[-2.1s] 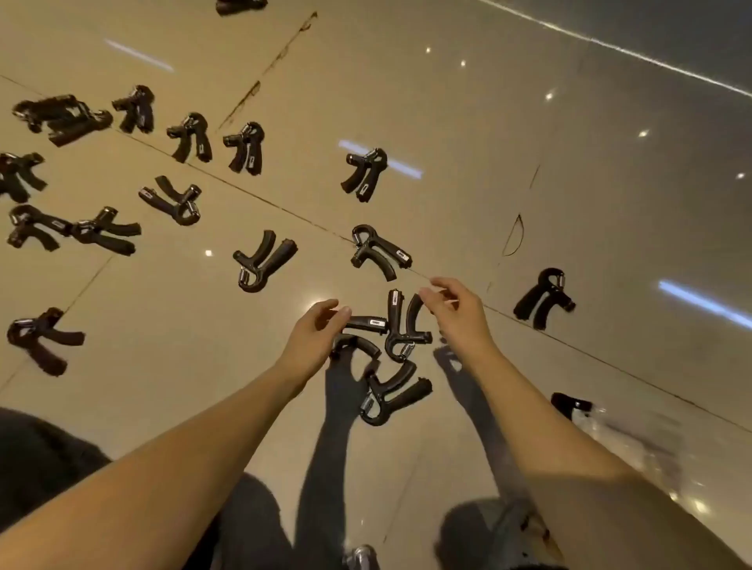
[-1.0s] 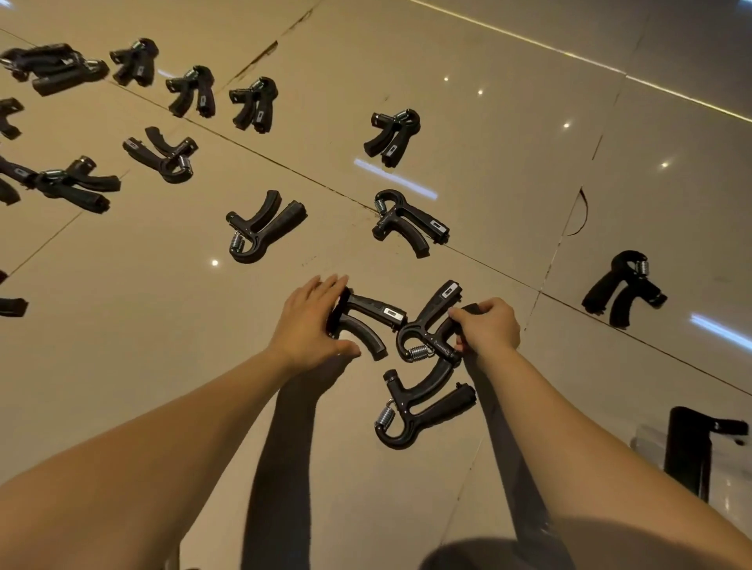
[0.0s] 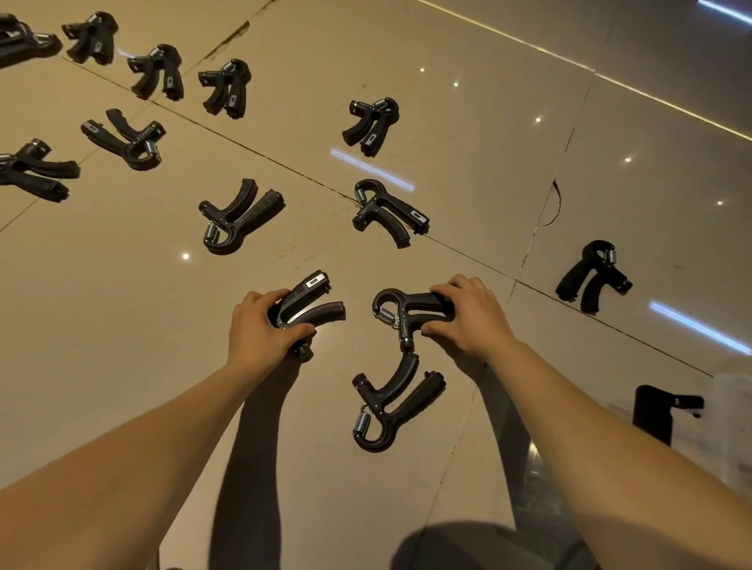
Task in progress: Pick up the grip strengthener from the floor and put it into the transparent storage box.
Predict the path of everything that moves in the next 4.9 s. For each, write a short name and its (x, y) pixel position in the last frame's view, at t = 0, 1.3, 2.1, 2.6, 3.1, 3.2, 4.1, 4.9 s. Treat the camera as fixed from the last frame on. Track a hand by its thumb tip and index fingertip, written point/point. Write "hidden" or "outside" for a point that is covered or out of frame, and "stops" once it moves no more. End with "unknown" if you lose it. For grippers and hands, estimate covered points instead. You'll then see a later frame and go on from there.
black grip strengthener: (412, 314) outside outside outside outside outside (748, 394) outside
black grip strengthener: (302, 310) outside outside outside outside outside outside outside
transparent storage box with black latches: (699, 435) (699, 435) (699, 435) (699, 435) (695, 508) (692, 509) (691, 443) (732, 439)
left hand: (314, 327)/(289, 291) outside outside outside outside outside outside outside
right hand: (420, 324)/(430, 286) outside outside outside (734, 482)/outside (725, 483)/outside (674, 379)/(731, 345) (725, 373)/outside

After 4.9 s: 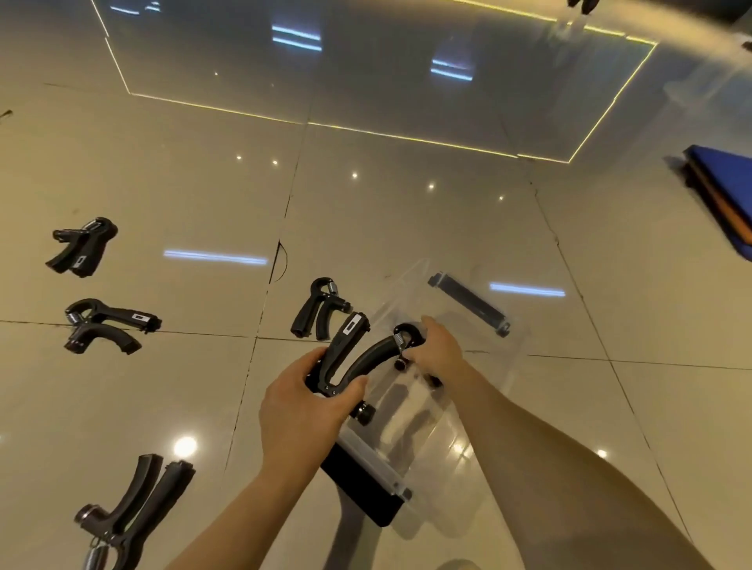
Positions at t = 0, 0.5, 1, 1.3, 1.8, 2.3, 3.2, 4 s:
black grip strengthener: (348, 363) (364, 351) (394, 358) (417, 371) (400, 345) (396, 335) (396, 382) (399, 389)
left hand: (369, 378)/(345, 347) (373, 375)/(370, 336) (344, 331)/(354, 336) (377, 331)/(390, 319) (357, 321)/(355, 315) (361, 316)/(364, 314) (356, 358)/(354, 346) (363, 352)/(362, 330)
right hand: (401, 350)/(418, 319) (409, 347)/(402, 311) (455, 350)/(446, 324) (467, 344)/(453, 359) (416, 367)/(425, 331) (397, 363)/(425, 319) (388, 409)/(428, 350) (396, 418)/(428, 369)

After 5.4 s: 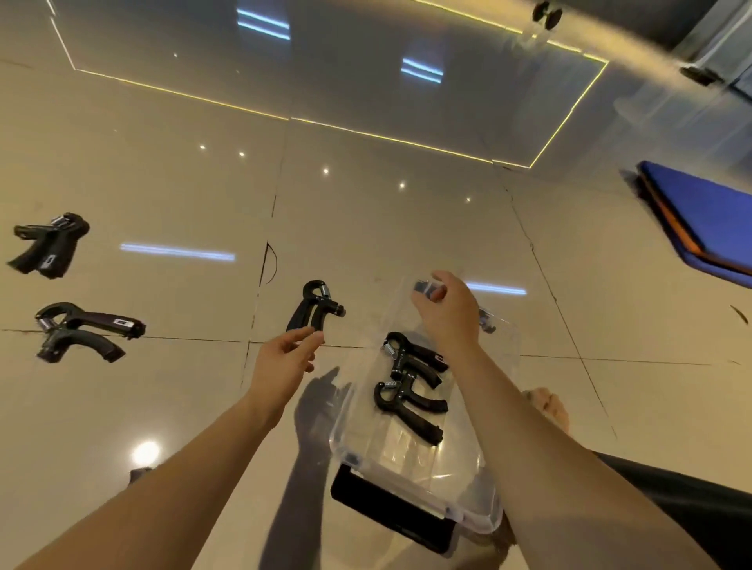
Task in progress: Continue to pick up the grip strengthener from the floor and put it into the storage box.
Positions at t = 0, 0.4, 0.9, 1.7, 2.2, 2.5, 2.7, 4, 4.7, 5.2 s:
black grip strengthener: (315, 307) (315, 307) (281, 314) (237, 328) (366, 257) (488, 281) (517, 302) (493, 335) (461, 332) (444, 386)
black grip strengthener: (146, 503) (146, 503) (135, 498) (141, 445) (291, 334) (422, 329) (457, 320) (441, 318) (420, 316) (396, 308)
left hand: (319, 332)/(314, 328) (218, 369)/(188, 353) (183, 489)/(121, 472) (185, 392)/(132, 383) (313, 271)/(276, 252) (420, 265)/(386, 252) (459, 266)/(419, 250) (437, 272)/(427, 278) (416, 266)/(406, 290) (416, 279)/(378, 246)
right hand: (412, 292)/(430, 273) (291, 307)/(326, 280) (278, 352)/(277, 302) (231, 350)/(261, 302) (351, 288)/(378, 214) (444, 300)/(461, 229) (460, 313)/(467, 249) (482, 310)/(453, 299) (406, 361)/(435, 277) (412, 417)/(429, 338)

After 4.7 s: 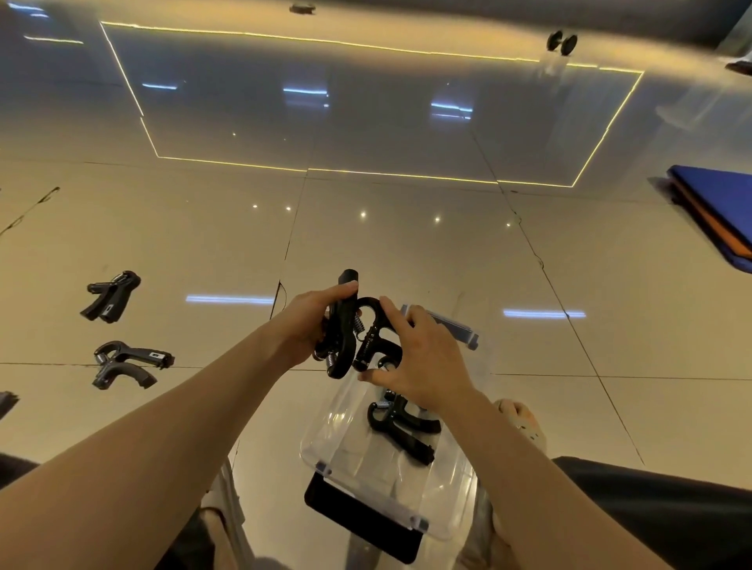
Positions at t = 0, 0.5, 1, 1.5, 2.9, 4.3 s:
black grip strengthener: (381, 338) (386, 392) (365, 442) (366, 450) (374, 457) (374, 457)
black grip strengthener: (340, 326) (323, 320) (334, 366) (324, 371) (398, 335) (380, 328)
left hand: (358, 287)/(359, 309) (359, 298)/(335, 273) (362, 342)/(344, 325) (351, 348)/(333, 331) (381, 327)/(368, 299) (353, 291)/(355, 310)
right hand: (357, 372)/(384, 296) (369, 424)/(394, 353) (352, 475)/(371, 413) (361, 477)/(372, 421) (440, 324)/(434, 323) (371, 353)/(392, 297)

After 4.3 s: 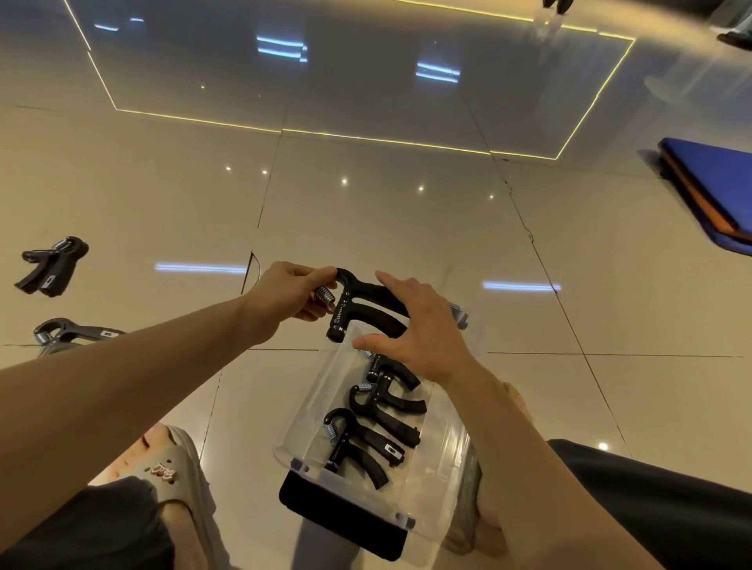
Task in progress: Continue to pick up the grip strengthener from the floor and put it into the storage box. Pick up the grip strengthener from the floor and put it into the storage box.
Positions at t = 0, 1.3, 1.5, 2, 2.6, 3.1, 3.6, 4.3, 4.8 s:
black grip strengthener: (365, 308) (346, 430) (346, 431) (348, 435) (361, 430) hidden hidden hidden hidden
black grip strengthener: (73, 335) (73, 335) (73, 335) (73, 335) (73, 335) (73, 335) (73, 335) (70, 344) (70, 280)
left hand: (335, 266)/(337, 287) (329, 360)/(331, 330) (329, 360)/(332, 330) (328, 360)/(332, 330) (320, 360)/(322, 331) (36, 281)/(60, 250) outside outside outside
right hand: (355, 338)/(379, 273) (329, 463)/(350, 395) (329, 464)/(353, 397) (340, 465)/(357, 405) (358, 419)/(366, 394) (186, 298)/(204, 269) outside (67, 360)/(79, 323) (61, 299)/(80, 259)

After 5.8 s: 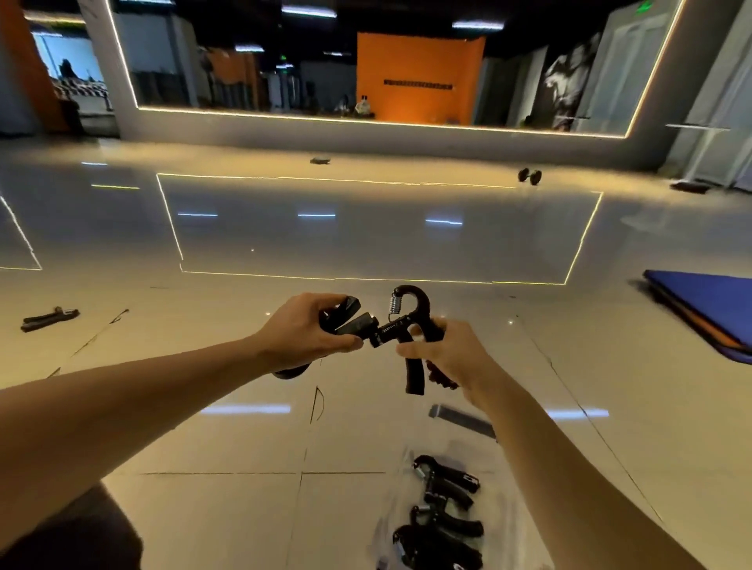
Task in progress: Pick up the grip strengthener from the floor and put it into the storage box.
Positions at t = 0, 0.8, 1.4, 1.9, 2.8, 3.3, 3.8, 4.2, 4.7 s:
black grip strengthener: (415, 337) (459, 387) (483, 415) (502, 418) (508, 460) (532, 442) (530, 450) stops
black grip strengthener: (333, 330) (402, 387) (453, 399) (463, 399) (466, 440) (455, 479) (453, 515) stops
left hand: (360, 339)/(358, 304) (424, 402)/(420, 359) (470, 421)/(468, 391) (449, 415)/(443, 354) (457, 459)/(448, 407) (448, 494)/(449, 443) (442, 527)/(444, 474) (434, 527)/(441, 476) (433, 529)/(439, 477)
right hand: (397, 348)/(407, 333) (461, 362)/(448, 377) (471, 406)/(463, 409) (489, 406)/(481, 405) (493, 450)/(488, 447) (542, 419)/(526, 428) (544, 426)/(526, 435) stops

